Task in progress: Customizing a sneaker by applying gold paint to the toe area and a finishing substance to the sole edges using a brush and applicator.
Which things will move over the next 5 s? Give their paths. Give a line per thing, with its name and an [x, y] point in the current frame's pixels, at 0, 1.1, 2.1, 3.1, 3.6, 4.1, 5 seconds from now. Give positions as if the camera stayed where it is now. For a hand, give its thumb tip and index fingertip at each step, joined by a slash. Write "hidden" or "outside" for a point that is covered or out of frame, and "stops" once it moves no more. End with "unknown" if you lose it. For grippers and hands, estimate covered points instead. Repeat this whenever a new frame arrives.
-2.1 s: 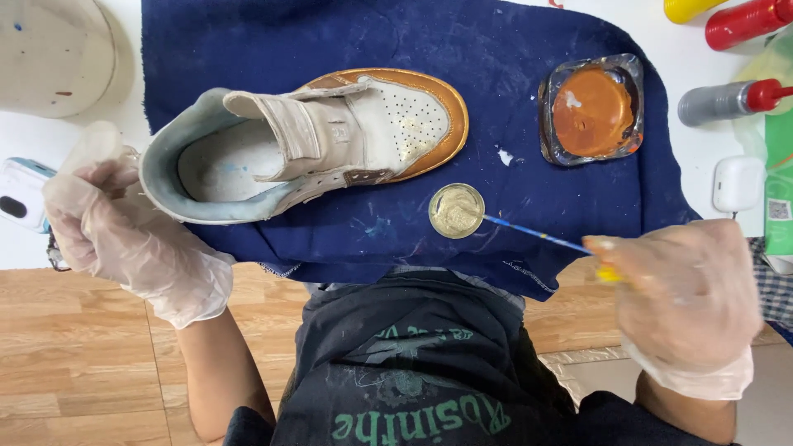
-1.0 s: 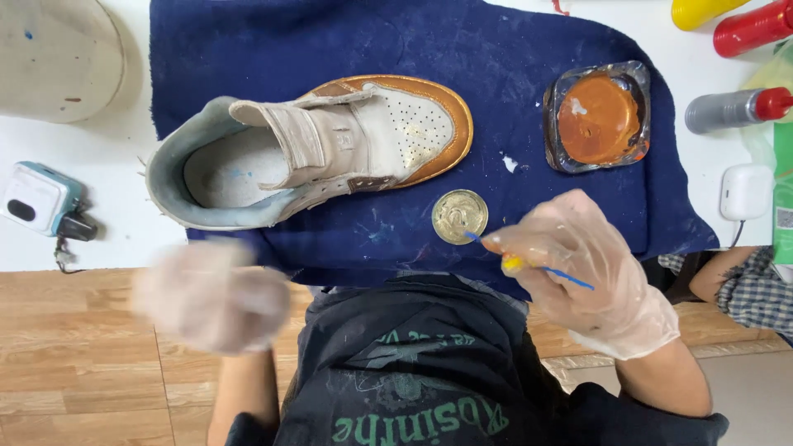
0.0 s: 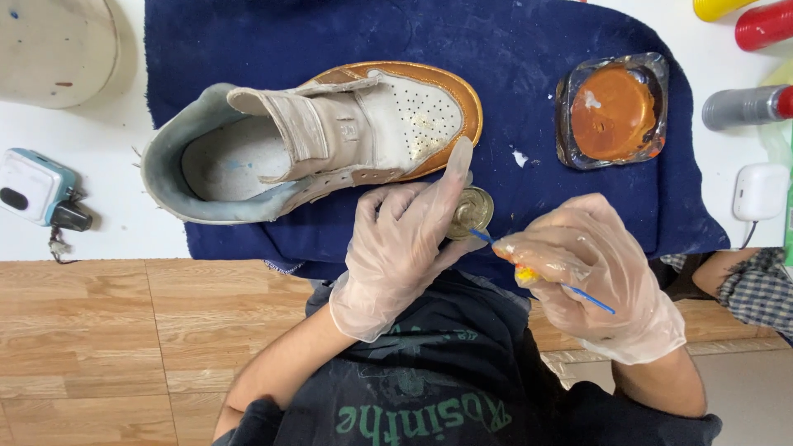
thin blue paintbrush: [540, 269] [554, 267] [539, 258] [543, 266] [554, 260] [545, 255] [543, 256]
left hand: [479, 228]/[462, 154] [498, 242]/[455, 156] [493, 235]/[455, 155] [495, 234]/[459, 156] stops
right hand: [536, 272]/[505, 249] [540, 263]/[521, 251] [528, 252]/[509, 235] [535, 261]/[512, 250] [542, 256]/[523, 242] [538, 255]/[551, 216] [530, 257]/[521, 234]

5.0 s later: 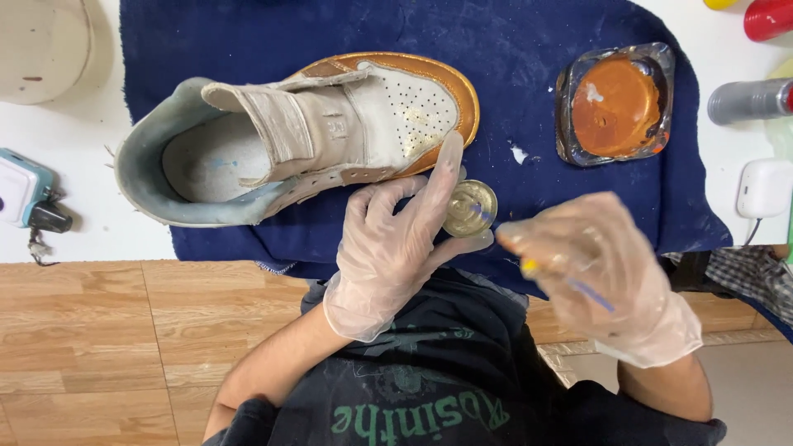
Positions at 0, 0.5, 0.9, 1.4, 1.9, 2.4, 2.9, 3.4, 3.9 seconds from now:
thin blue paintbrush: [541, 258] [570, 269] [583, 251] [537, 253] [580, 248] [578, 267] [553, 264] [554, 261] [551, 257]
right hand: [529, 258]/[519, 235] [557, 263]/[536, 255] [576, 229]/[551, 232] [525, 250]/[511, 233] [570, 233]/[552, 229] [566, 250]/[541, 254] [547, 258]/[523, 253] [547, 261]/[520, 243] [547, 241]/[518, 232]

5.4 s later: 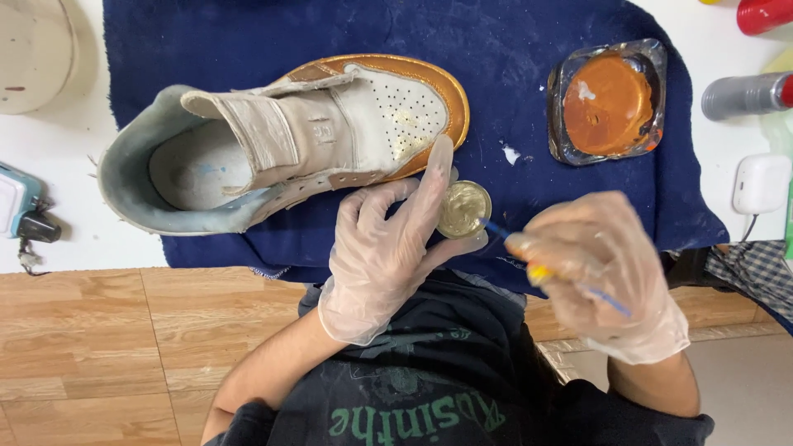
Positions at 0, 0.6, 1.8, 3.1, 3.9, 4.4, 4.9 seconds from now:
thin blue paintbrush: [554, 266] [566, 279] [554, 274] [542, 253] [564, 253] [524, 271] [547, 284]
right hand: [550, 257]/[519, 242] [563, 265]/[529, 262] [556, 265]/[521, 262] [538, 249]/[510, 228] [553, 233]/[533, 227] [527, 270]/[495, 256] [538, 277]/[512, 270]

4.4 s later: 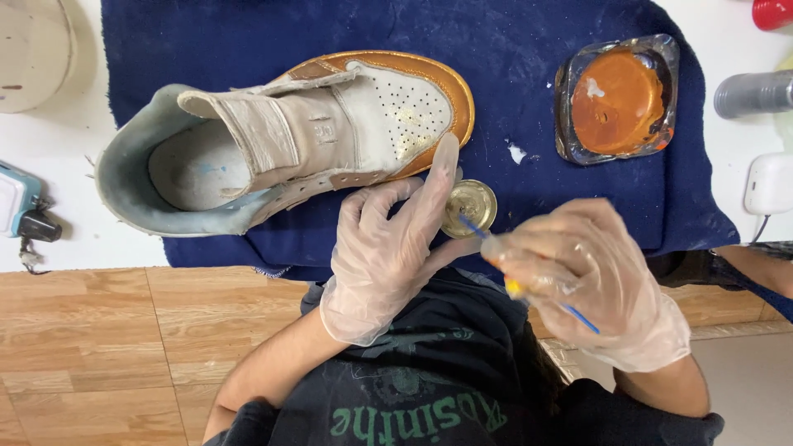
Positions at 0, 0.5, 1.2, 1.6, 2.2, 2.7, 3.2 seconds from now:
thin blue paintbrush: [528, 274] [551, 287] [521, 277] [543, 299] [565, 287] [563, 282] [539, 282]
left hand: [495, 231]/[452, 150] [487, 228]/[453, 155] [489, 232]/[448, 166] [481, 230]/[448, 169] [491, 226]/[455, 156] stops
right hand: [531, 273]/[499, 257] [543, 280]/[516, 273] [509, 259]/[487, 251] [517, 267]/[490, 273] [552, 285]/[519, 262] [560, 287]/[524, 262] [549, 267]/[501, 256]

